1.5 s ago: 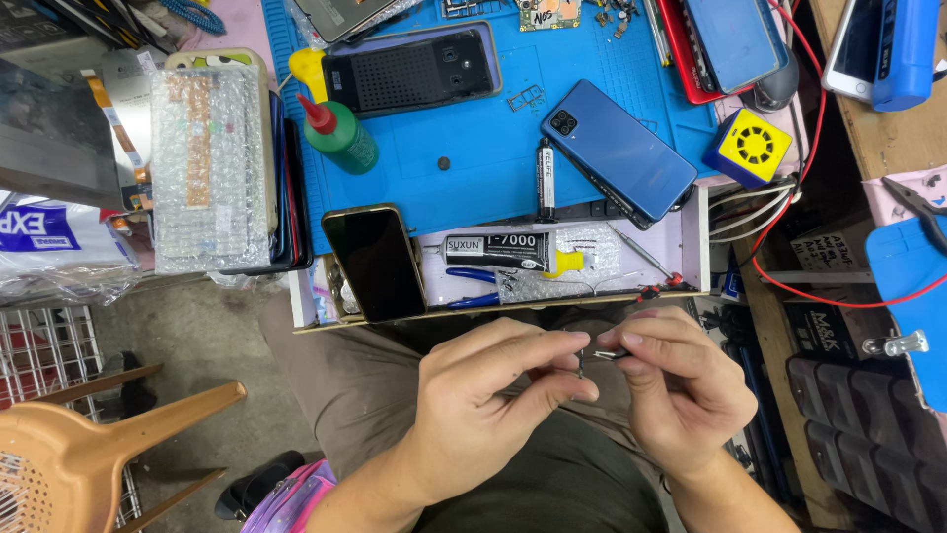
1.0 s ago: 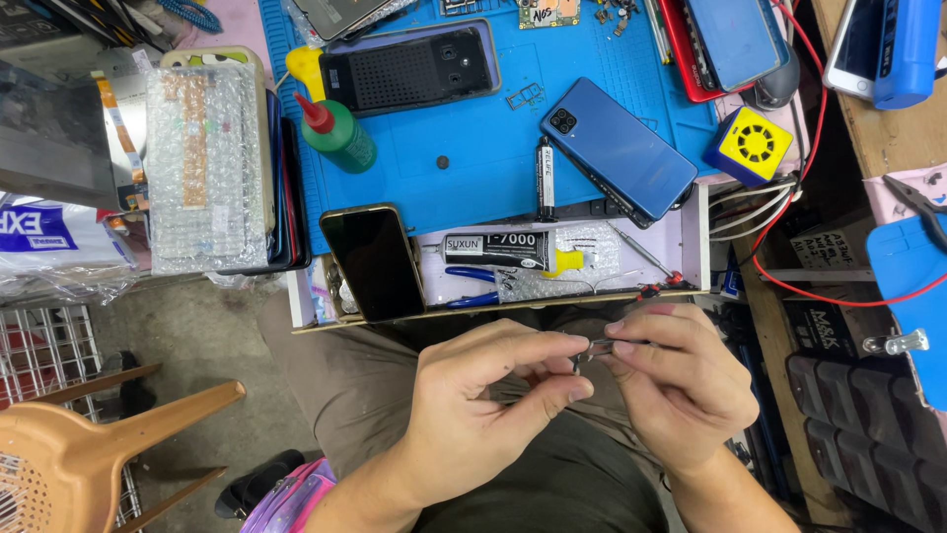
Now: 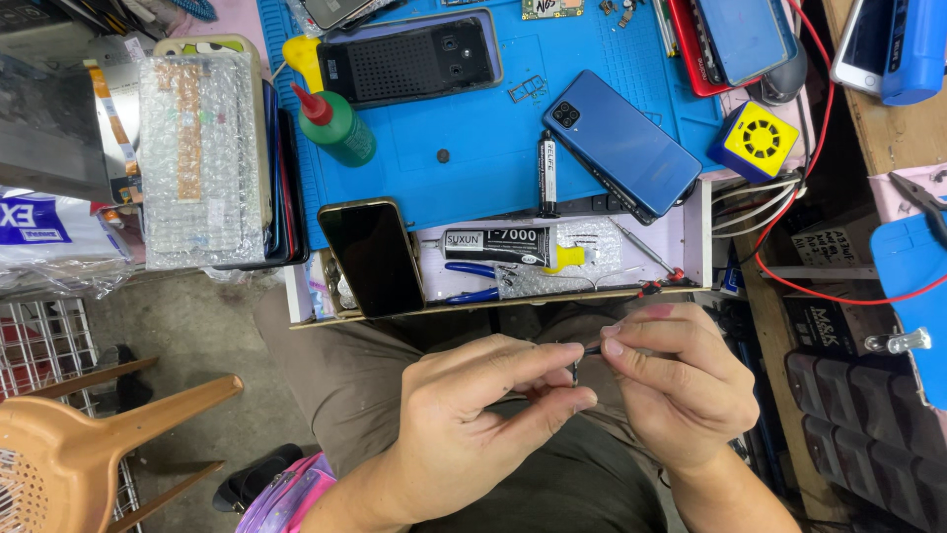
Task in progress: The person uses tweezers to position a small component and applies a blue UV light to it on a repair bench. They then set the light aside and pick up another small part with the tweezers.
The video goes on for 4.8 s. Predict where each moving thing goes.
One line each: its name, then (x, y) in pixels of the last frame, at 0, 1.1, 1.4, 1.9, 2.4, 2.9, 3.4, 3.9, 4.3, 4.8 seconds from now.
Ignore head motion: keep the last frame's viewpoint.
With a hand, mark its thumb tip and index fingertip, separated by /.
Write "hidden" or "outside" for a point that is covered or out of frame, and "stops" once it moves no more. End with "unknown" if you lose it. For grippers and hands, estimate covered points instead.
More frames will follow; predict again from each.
small thin dark phone component: (574, 373) hidden hidden hidden hidden hidden hidden hidden hidden (585, 329)
black tweezers: (595, 349) (614, 258) (592, 242) (563, 259) (609, 301) (596, 356) (593, 370) (599, 304) (611, 272) (607, 313)
black syringe tube with white label: (547, 173) (547, 173) (547, 173) (535, 197) (564, 283) (564, 370) (596, 390) (527, 162) (517, 169) (517, 169)
left hand: (582, 398)/(575, 343) (523, 298)/(516, 259) (516, 197)/(505, 168) (523, 171)/(513, 146) (527, 322)/(520, 293) (553, 413)/(555, 376) (556, 429)/(551, 394) (526, 172)/(514, 147) (531, 211)/(528, 174) (588, 353)/(583, 304)
right hand: (604, 345)/(613, 342) (617, 281)/(615, 258) (558, 227)/(572, 205) (526, 249)/(536, 241) (618, 315)/(615, 294) (648, 350)/(613, 325) (633, 342)/(605, 339) (608, 311)/(607, 291) (618, 287)/(613, 259) (609, 307)/(626, 299)

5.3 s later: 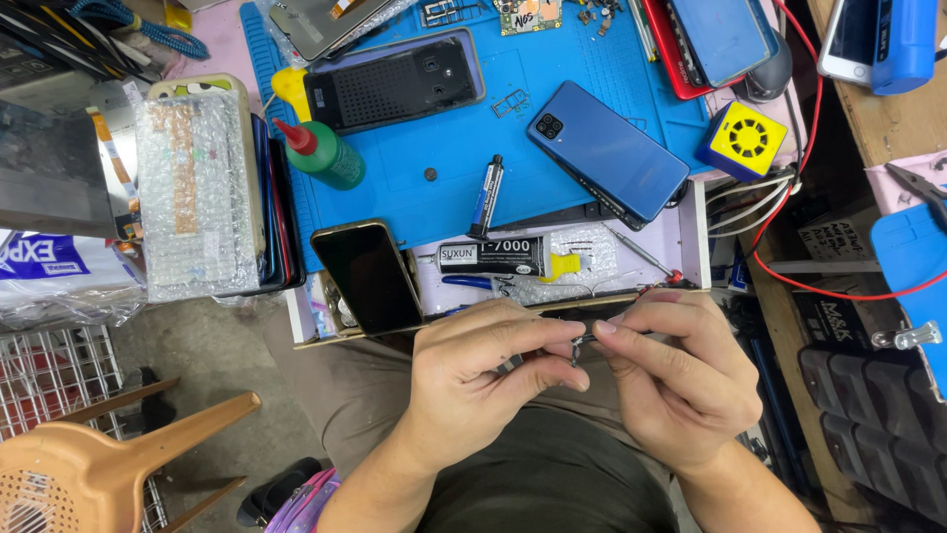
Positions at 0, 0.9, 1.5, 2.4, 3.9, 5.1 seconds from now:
small thin dark phone component: (574, 352) (568, 350) (574, 362) (563, 344) (564, 354) (570, 381)
black tweezers: (590, 336) (610, 348) (592, 354) (602, 340) (584, 352) (603, 359)
left hand: (582, 375)/(574, 327) (570, 374)/(573, 327) (574, 387)/(580, 340) (575, 369)/(563, 315) (572, 379)/(572, 326) (582, 408)/(573, 352)
right hand: (596, 332)/(608, 322) (609, 355)/(612, 333) (606, 354)/(590, 341) (610, 336)/(612, 320) (594, 340)/(587, 336) (617, 323)/(612, 328)

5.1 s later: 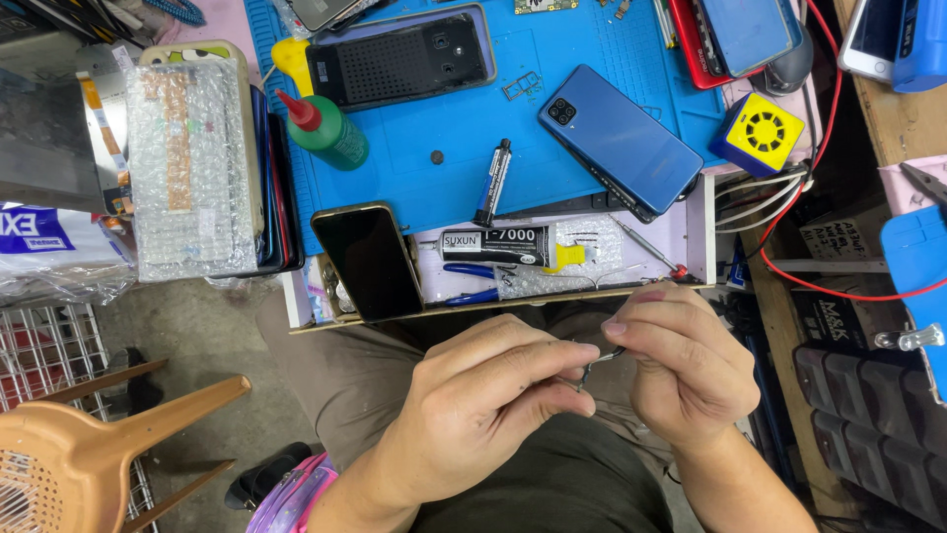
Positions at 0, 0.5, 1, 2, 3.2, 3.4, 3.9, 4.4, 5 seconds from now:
small thin dark phone component: (583, 376) (579, 377) (579, 375) (526, 365) (546, 377) (549, 378) (551, 385) (559, 378) (566, 352)
black tweezers: (613, 354) (613, 358) (643, 365) (608, 373) (578, 374) (577, 373) (583, 367) (590, 362) (622, 335)
left hand: (594, 403)/(587, 347) (591, 404)/(585, 347) (590, 403)/(582, 344) (505, 390)/(543, 346) (540, 408)/(556, 352) (544, 412)/(557, 355) (547, 418)/(563, 364) (556, 416)/(567, 358) (579, 376)/(556, 324)
right hand: (628, 317)/(623, 322) (643, 327)/(629, 324) (659, 328)/(651, 323) (619, 353)/(611, 343) (594, 348)/(593, 343) (595, 346)/(591, 342) (600, 338)/(599, 332) (604, 331)/(607, 325) (666, 354)/(608, 323)

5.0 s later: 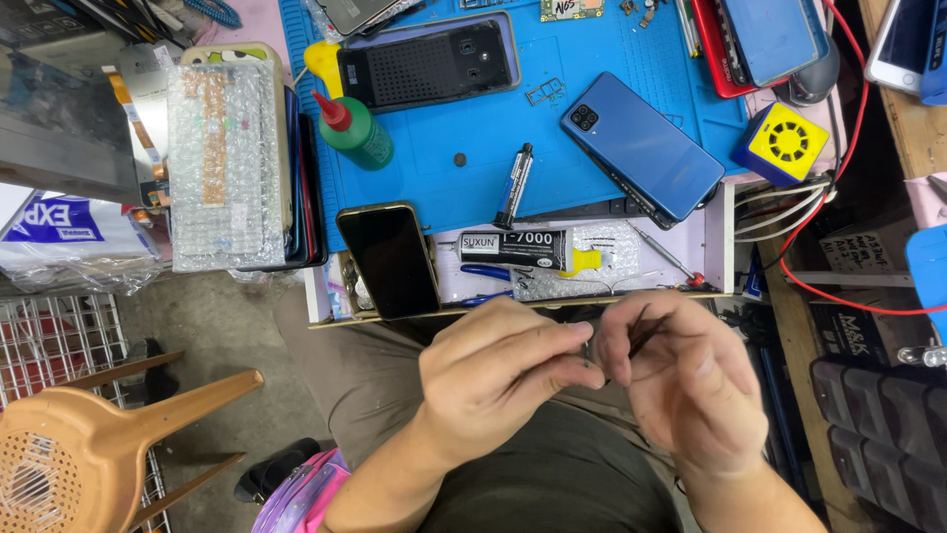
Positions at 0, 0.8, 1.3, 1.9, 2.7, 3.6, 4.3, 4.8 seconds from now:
small thin dark phone component: (586, 352) (588, 369) (467, 336) (436, 335) (475, 328) (600, 314) (614, 352) (608, 348)
black tweezers: (641, 338) (604, 348) (602, 223) (570, 180) stops
blue and yellow cube UV lamp: (780, 145) (780, 145) (780, 145) (780, 145) (802, 138) (694, 315) (684, 360) (670, 348)
left hand: (597, 377)/(577, 325) (597, 395)/(576, 336) (481, 354)/(458, 311) (452, 347)/(423, 310) (490, 342)/(466, 304) (603, 343)/(593, 298) (609, 383)/(614, 327) (592, 371)/(601, 321)
right hand: (686, 358)/(627, 326) (602, 361)/(575, 346) (594, 243)/(599, 194) (580, 195)/(580, 180) (756, 178)/(803, 99) (636, 358)/(703, 295) (631, 417)/(695, 329) (654, 432)/(686, 297)

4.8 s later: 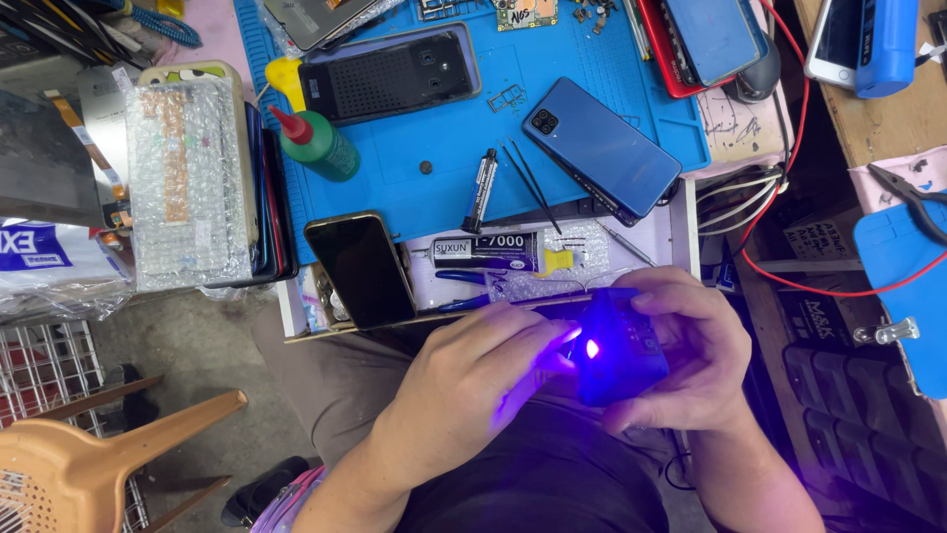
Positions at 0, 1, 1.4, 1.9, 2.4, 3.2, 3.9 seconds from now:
small thin dark phone component: (570, 351) (556, 355) (544, 375) (535, 383) (545, 395) stops
blue and yellow cube UV lamp: (618, 348) (594, 352) (576, 371) (566, 382) (578, 393) stops
left hand: (557, 373)/(561, 325) (536, 383)/(547, 335) (526, 401)/(538, 353) (523, 412)/(528, 365) (534, 417)/(538, 376) stops
right hand: (620, 429)/(643, 297) (600, 420)/(610, 303) (588, 434)/(593, 323) (579, 441)/(581, 337) (583, 456)/(595, 351) (600, 459)/(594, 347) (604, 463)/(587, 349)

